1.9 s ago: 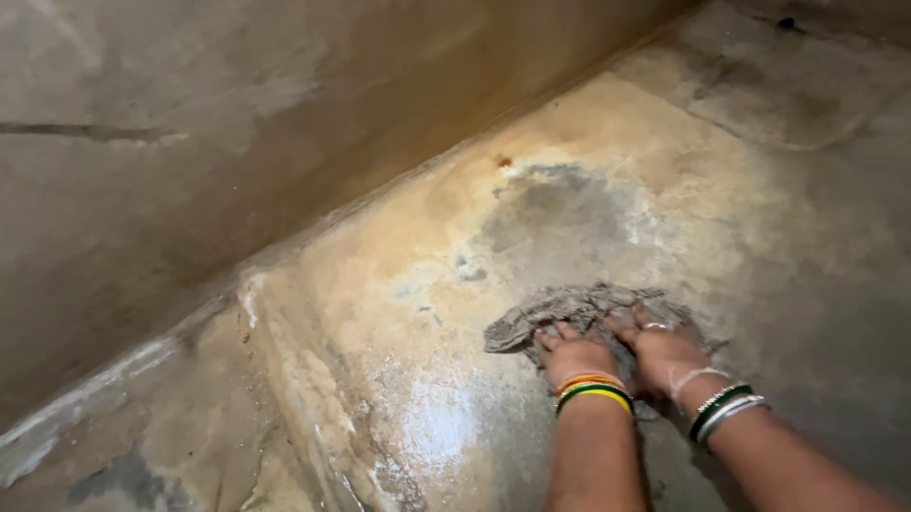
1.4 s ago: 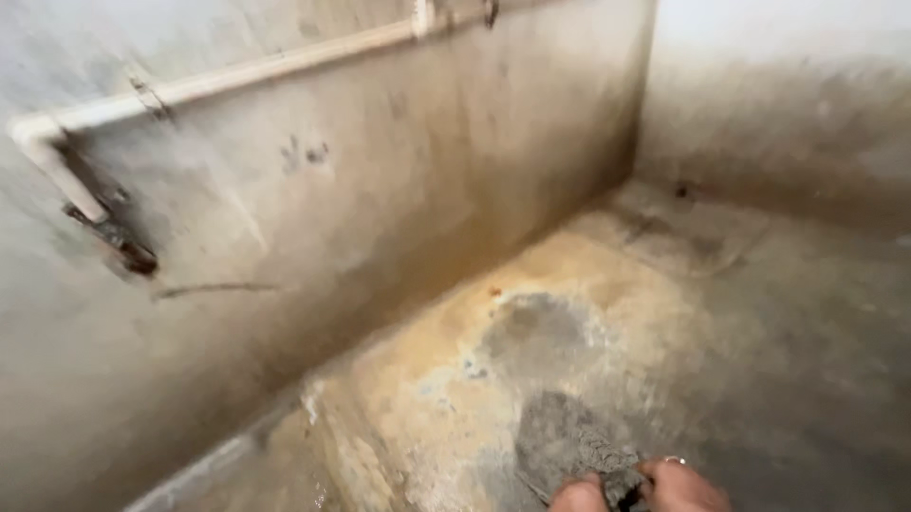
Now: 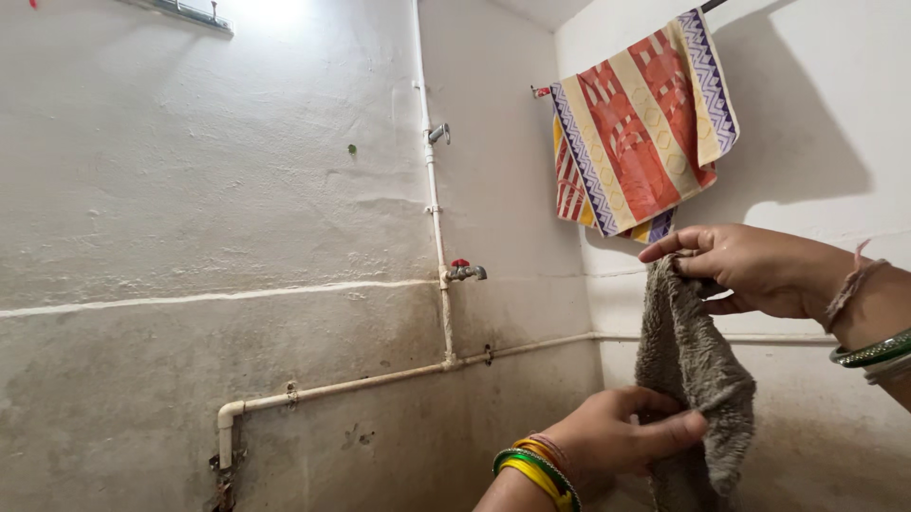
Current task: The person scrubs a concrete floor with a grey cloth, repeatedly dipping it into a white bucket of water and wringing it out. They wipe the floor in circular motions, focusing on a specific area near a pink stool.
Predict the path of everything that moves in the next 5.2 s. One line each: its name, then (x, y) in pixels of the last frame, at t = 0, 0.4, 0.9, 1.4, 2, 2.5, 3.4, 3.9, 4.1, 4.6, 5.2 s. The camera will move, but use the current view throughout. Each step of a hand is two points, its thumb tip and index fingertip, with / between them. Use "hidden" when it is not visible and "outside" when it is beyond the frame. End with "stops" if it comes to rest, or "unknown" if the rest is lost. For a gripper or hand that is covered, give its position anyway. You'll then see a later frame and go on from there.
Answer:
grey cloth: (693, 377) (675, 392) (642, 417) outside outside outside outside outside outside outside outside
left hand: (696, 432)/(672, 416) (592, 373)/(599, 364) (613, 294)/(611, 296) (626, 404)/(625, 403) outside outside outside outside outside outside outside
right hand: (668, 263)/(643, 264) (730, 332)/(713, 319) (630, 378)/(645, 352) (640, 490)/(638, 471) outside outside outside outside outside outside outside

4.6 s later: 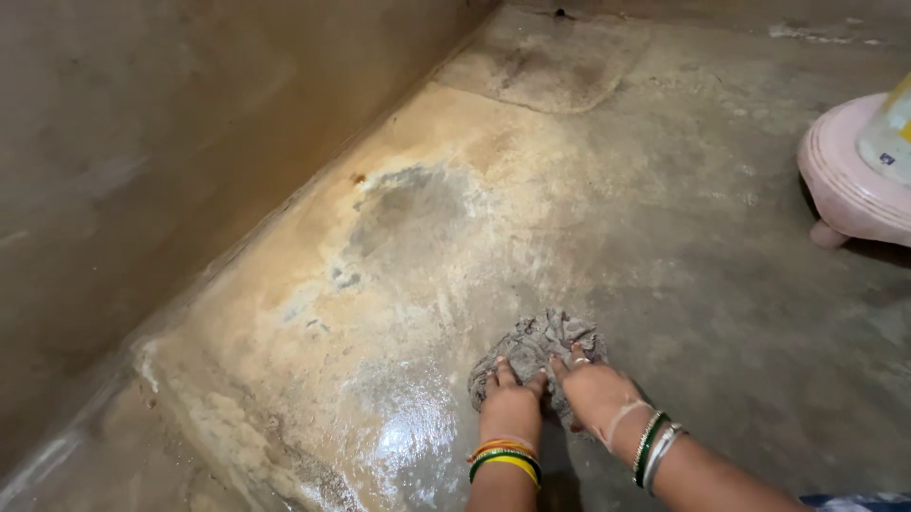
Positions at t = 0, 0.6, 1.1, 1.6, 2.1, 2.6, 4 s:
grey cloth: (535, 354) (525, 274) (532, 323) (529, 305) (524, 287) (543, 347) (549, 359)
left hand: (529, 392)/(542, 374) (523, 299)/(532, 292) (536, 354)/(542, 350) (527, 335)/(535, 327) (527, 317)/(534, 309) (539, 379)/(549, 369) (547, 395)/(553, 382)
right hand: (583, 422)/(555, 356) (555, 323)/(538, 275) (570, 387)/(546, 322) (562, 360)/(542, 304) (557, 342)/(538, 288) (585, 424)/(554, 347) (590, 435)/(561, 361)

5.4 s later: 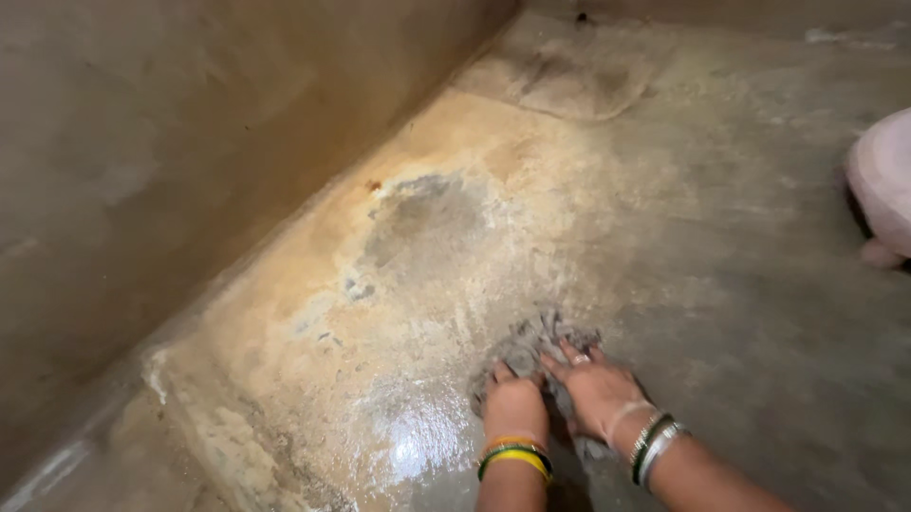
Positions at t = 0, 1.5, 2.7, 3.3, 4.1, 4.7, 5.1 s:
grey cloth: (535, 356) (475, 299) (479, 310) (501, 319) (661, 290) (712, 363) (735, 342)
left hand: (534, 391)/(542, 377) (467, 330)/(481, 315) (481, 337)/(489, 328) (512, 345)/(510, 338) (643, 315)/(650, 308) (699, 400)/(700, 384) (715, 372)/(715, 356)
right hand: (577, 432)/(543, 357) (507, 366)/(482, 297) (519, 383)/(490, 309) (536, 377)/(513, 320) (694, 341)/(668, 285) (767, 441)/(732, 366) (762, 428)/(748, 342)

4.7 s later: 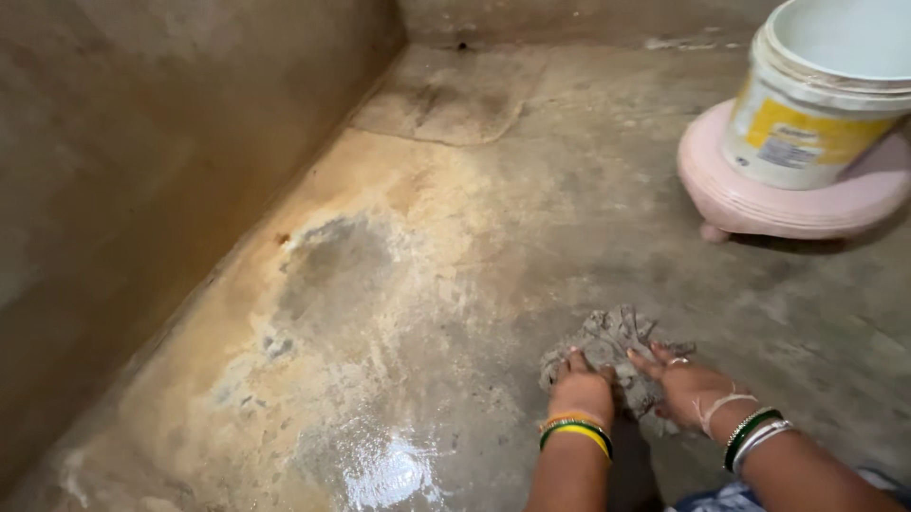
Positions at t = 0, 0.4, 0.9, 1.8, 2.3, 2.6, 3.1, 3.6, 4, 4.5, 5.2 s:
grey cloth: (612, 353) (627, 331) (637, 279) (645, 262) (633, 344) (640, 301) (630, 273) (614, 331) (611, 237) (597, 330) (614, 265)
left hand: (604, 389)/(606, 372) (615, 360)/(615, 345) (614, 307)/(622, 297) (622, 276)/(626, 272) (614, 383)/(623, 367) (616, 319)/(618, 314) (604, 312)/(610, 305) (595, 362)/(595, 339) (587, 265)/(586, 268) (577, 387)/(579, 360) (596, 300)/(601, 299)
right hand: (661, 414)/(628, 352) (653, 405)/(637, 329) (654, 345)/(658, 300) (660, 343)/(655, 285) (650, 399)/(650, 397) (652, 336)/(654, 330) (639, 346)/(636, 280) (622, 364)/(621, 353) (631, 337)/(627, 291) (628, 394)/(618, 377) (633, 337)/(636, 303)

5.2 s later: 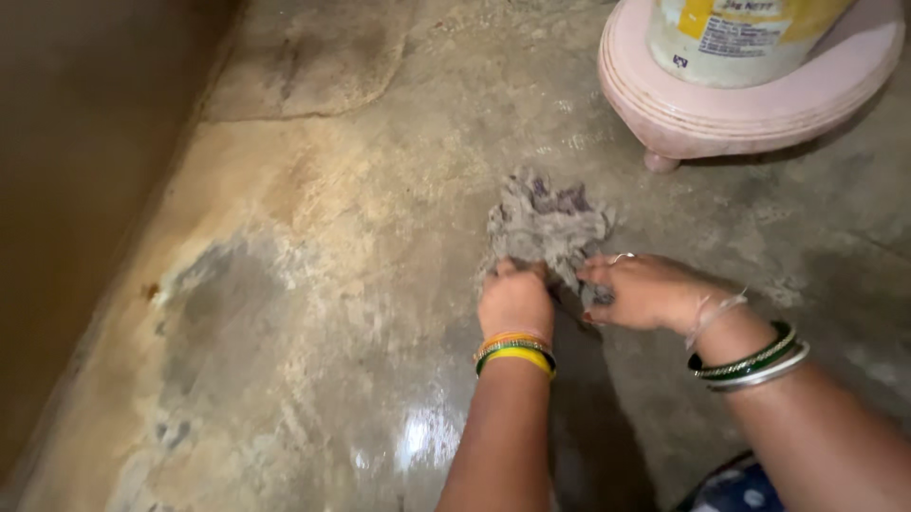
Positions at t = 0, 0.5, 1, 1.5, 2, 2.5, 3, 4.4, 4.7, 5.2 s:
grey cloth: (548, 235) (578, 278) (620, 260) (612, 259) (576, 277) (571, 247) (552, 269) (475, 274) (514, 231) (514, 300)
left hand: (536, 283)/(542, 278) (574, 318)/(579, 306) (611, 299)/(614, 294) (590, 296)/(593, 293) (565, 342)/(571, 328) (564, 290)/(567, 276) (540, 335)/(539, 317) (480, 328)/(474, 299) (498, 266)/(507, 252) (516, 378)/(522, 347)
right hand: (587, 319)/(582, 274) (606, 303)/(600, 247) (650, 311)/(666, 289) (648, 272)/(639, 243) (618, 349)/(585, 309) (624, 280)/(576, 256) (604, 365)/(554, 304) (532, 351)/(492, 291) (562, 298)/(536, 254) (564, 364)/(562, 352)

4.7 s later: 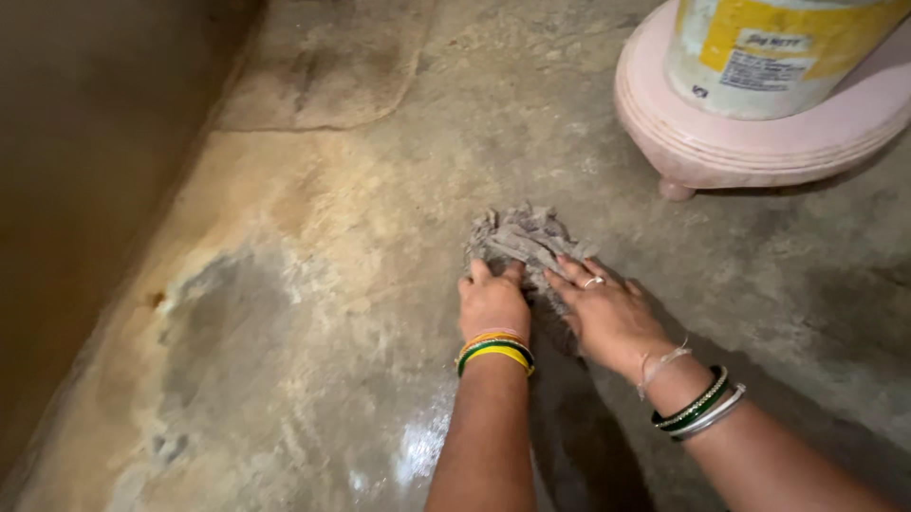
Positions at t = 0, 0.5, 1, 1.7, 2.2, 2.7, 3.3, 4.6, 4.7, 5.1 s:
grey cloth: (530, 250) (527, 321) (557, 253) (545, 279) (535, 281) (504, 276) (469, 346) (485, 288) (446, 298) (434, 425)
left hand: (512, 285)/(521, 270) (524, 401)/(532, 369) (549, 290)/(555, 274) (540, 325)/(544, 306) (531, 347)/(536, 325) (488, 318)/(494, 294) (465, 420)/(466, 381) (483, 347)/(478, 317) (446, 355)/(441, 325) (436, 490)/(445, 455)
right hand: (576, 322)/(551, 275) (574, 390)/(573, 377) (588, 300)/(587, 280) (586, 321)/(578, 303) (580, 342)/(559, 317) (544, 330)/(522, 301) (539, 410)/(501, 389) (510, 334)/(501, 309) (474, 344)/(463, 322) (484, 472)/(474, 439)

